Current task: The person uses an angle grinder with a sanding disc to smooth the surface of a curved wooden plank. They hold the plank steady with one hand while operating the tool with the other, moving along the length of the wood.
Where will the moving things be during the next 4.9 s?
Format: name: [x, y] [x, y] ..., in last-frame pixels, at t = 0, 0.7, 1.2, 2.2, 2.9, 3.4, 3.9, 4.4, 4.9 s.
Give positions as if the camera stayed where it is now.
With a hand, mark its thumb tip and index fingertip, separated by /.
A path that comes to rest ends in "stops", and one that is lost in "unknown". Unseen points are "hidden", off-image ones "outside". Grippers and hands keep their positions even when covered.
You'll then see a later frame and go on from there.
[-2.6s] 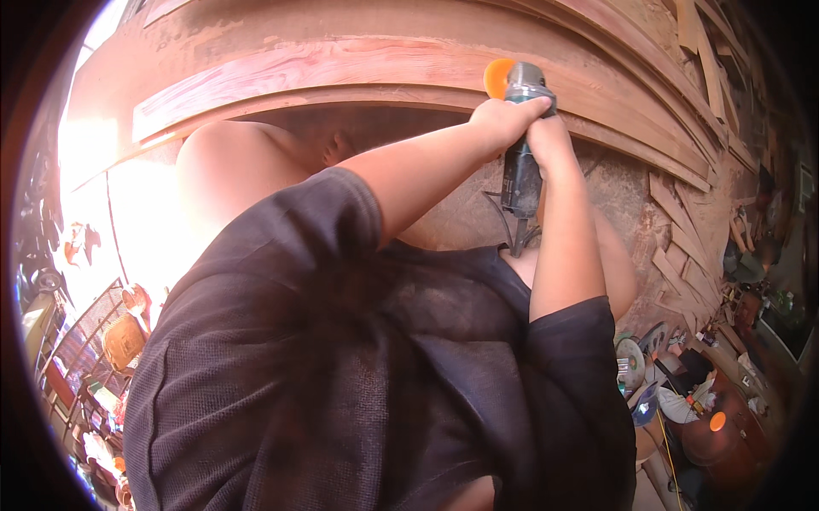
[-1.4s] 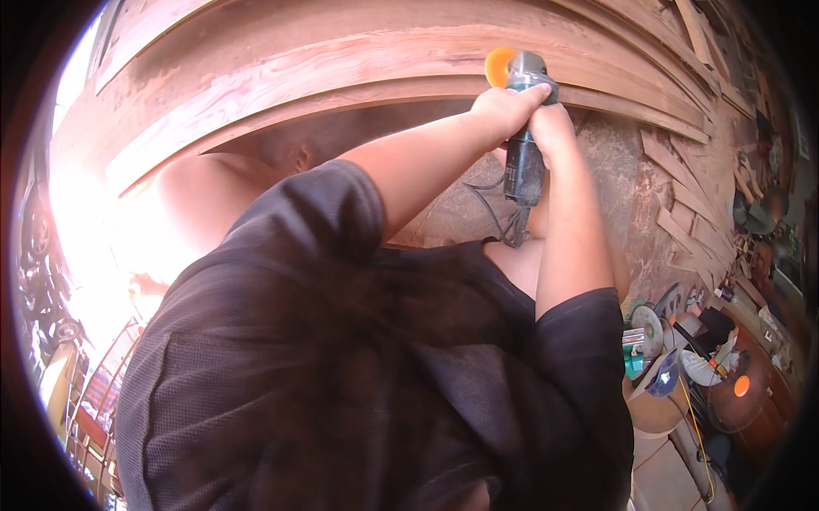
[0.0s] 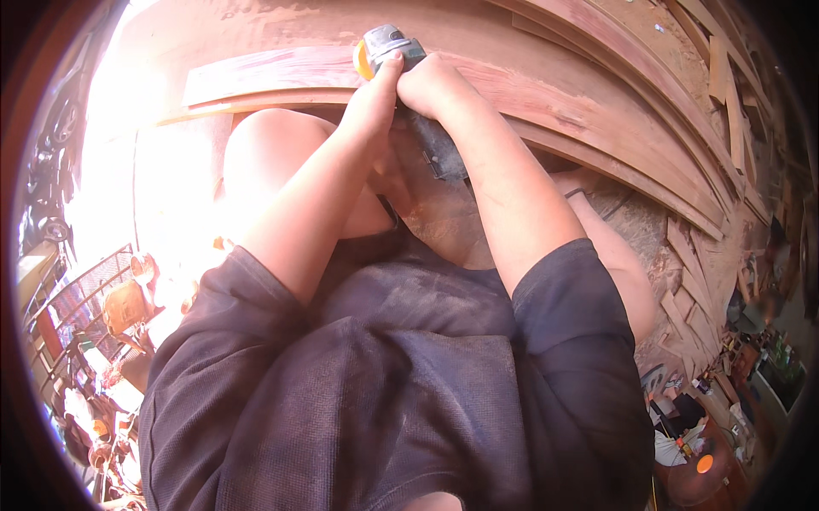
teal angle grinder with orange sanding disc: [409, 97] [518, 129] [493, 122] [509, 142] [430, 115] [584, 168] [416, 96] [570, 155] [489, 131]
left hand: [404, 53]/[407, 69] [529, 92]/[515, 117] [495, 90]/[486, 120] [515, 112]/[508, 149] [426, 78]/[426, 102] [608, 142]/[575, 155] [405, 53]/[411, 77] [591, 123]/[559, 147] [490, 94]/[473, 116]
right hand: [403, 77]/[423, 80] [501, 98]/[511, 111] [471, 100]/[485, 104] [486, 124]/[501, 126] [425, 100]/[444, 101] [584, 139]/[573, 148] [405, 76]/[427, 79] [564, 123]/[560, 133] [487, 108]/[499, 119]

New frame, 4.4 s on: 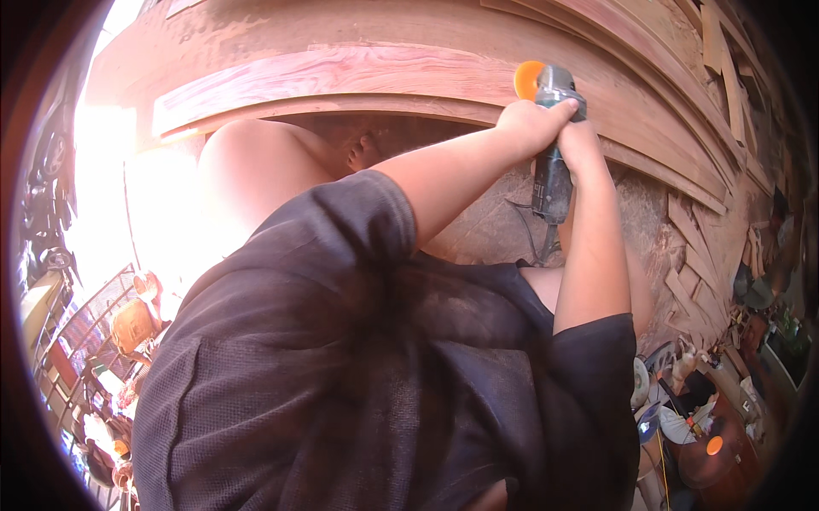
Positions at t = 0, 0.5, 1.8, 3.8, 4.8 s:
teal angle grinder with orange sanding disc: [554, 138] [461, 121] [441, 125] [591, 157] [603, 151]
long pinkish wooden plank: [438, 72] [438, 72] [438, 72] [469, 84] [459, 83]
left hand: [573, 103]/[542, 130] [456, 82]/[444, 106] [437, 94]/[447, 118] [230, 59]/[230, 45] [218, 64]/[224, 49]
right hand: [544, 104]/[543, 114] [455, 98]/[473, 106] [440, 120]/[464, 115] [580, 132]/[597, 134] [593, 126]/[605, 127]

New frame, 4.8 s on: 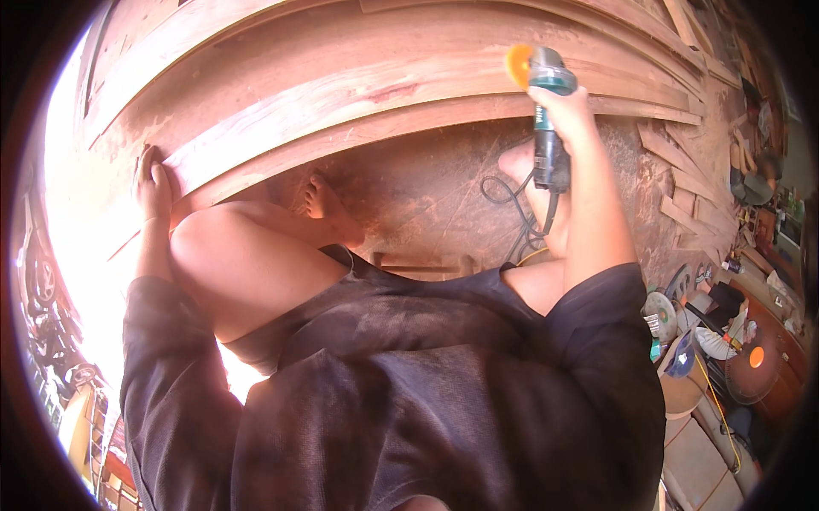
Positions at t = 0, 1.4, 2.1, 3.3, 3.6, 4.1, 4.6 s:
teal angle grinder with orange sanding disc: [549, 112] [431, 125] [442, 112] [413, 110] [532, 101] [365, 125] [570, 128]
long pinkish wooden plank: [390, 86] [376, 83] [368, 87] [369, 83] [380, 85] [398, 75] [388, 79]
right hand: [529, 91]/[544, 87] [405, 129]/[453, 94] [410, 109]/[456, 82] [389, 117]/[431, 74] [508, 81]/[520, 75] [351, 134]/[393, 91] [548, 107]/[573, 106]

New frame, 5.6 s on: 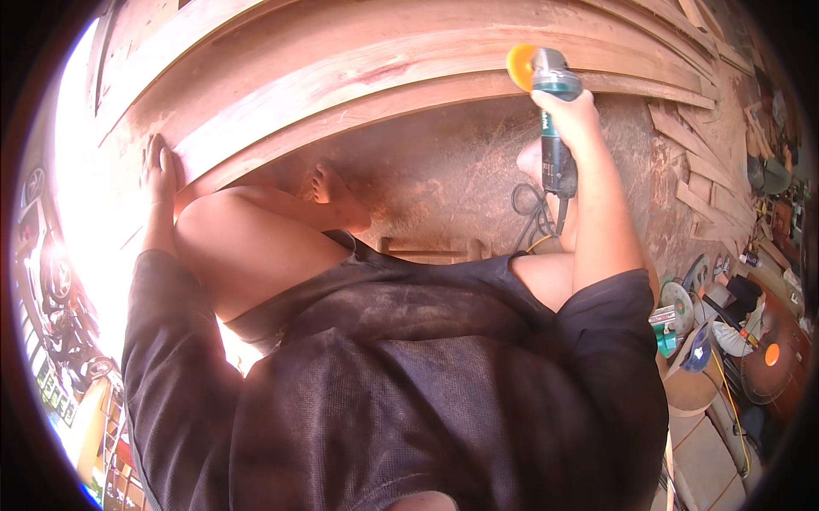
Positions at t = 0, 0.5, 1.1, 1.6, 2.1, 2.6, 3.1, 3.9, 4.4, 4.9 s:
teal angle grinder with orange sanding disc: [557, 115] [373, 117] [574, 108] [399, 103] [567, 90] [386, 95] [570, 81] [464, 82] [433, 98] [505, 105]
long pinkish wooden plank: [386, 64] [388, 57] [384, 62] [391, 51] [386, 62] [402, 57] [389, 66] [371, 72] [360, 73] [364, 70]
right hand: [527, 95]/[560, 89] [360, 122]/[405, 80] [549, 82]/[580, 84] [386, 115]/[432, 75] [544, 64]/[563, 69] [367, 103]/[413, 56] [547, 55]/[559, 58] [425, 80]/[462, 49] [401, 95]/[438, 70] [473, 93]/[496, 77]

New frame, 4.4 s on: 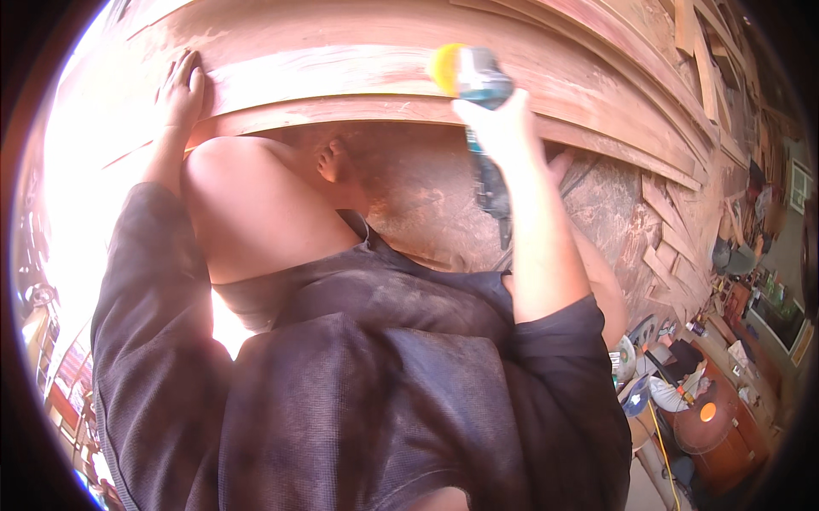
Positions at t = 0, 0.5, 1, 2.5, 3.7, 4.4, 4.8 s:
teal angle grinder with orange sanding disc: [486, 120] [541, 147] [429, 112] [602, 160] [614, 221] [513, 133] [524, 156]
long pinkish wooden plank: [412, 69] [413, 65] [439, 68] [410, 61] [398, 18] [327, 59] [327, 59]
left hand: [194, 70]/[191, 50] [191, 69]/[188, 47] [186, 70]/[186, 52] [185, 78]/[173, 62] [186, 115]/[190, 52] [494, 233]/[464, 177] [444, 198]/[433, 150]
right hand: [462, 107]/[497, 97] [520, 127]/[539, 120] [412, 117]/[461, 84] [596, 138]/[607, 142] [662, 217]/[633, 195] [532, 110]/[523, 98] [567, 135]/[527, 129]

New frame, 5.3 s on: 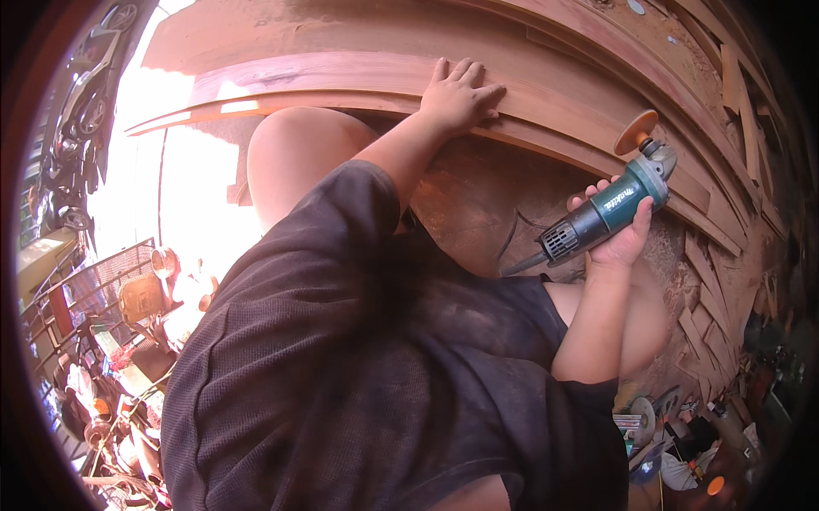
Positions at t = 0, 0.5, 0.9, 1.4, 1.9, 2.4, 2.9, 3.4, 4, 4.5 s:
teal angle grinder with orange sanding disc: [610, 204] [559, 158] [551, 154] [449, 127] [587, 168] [438, 110] [589, 163] [440, 109] [597, 177] [462, 126]
left hand: [492, 112]/[500, 85] [564, 146]/[547, 154] [568, 120]/[537, 138] [432, 94]/[447, 114] [604, 142]/[574, 156] [449, 77]/[464, 104] [608, 136]/[579, 152] [425, 74]/[440, 103] [616, 150]/[584, 166] [449, 93]/[459, 120]
right hand: [655, 201]/[617, 176] [593, 134]/[559, 135] [577, 125]/[552, 129] [445, 88]/[449, 112] [610, 143]/[582, 147] [438, 70]/[446, 94] [611, 136]/[585, 146] [436, 68]/[440, 94] [618, 154]/[591, 160] [459, 89]/[464, 114]

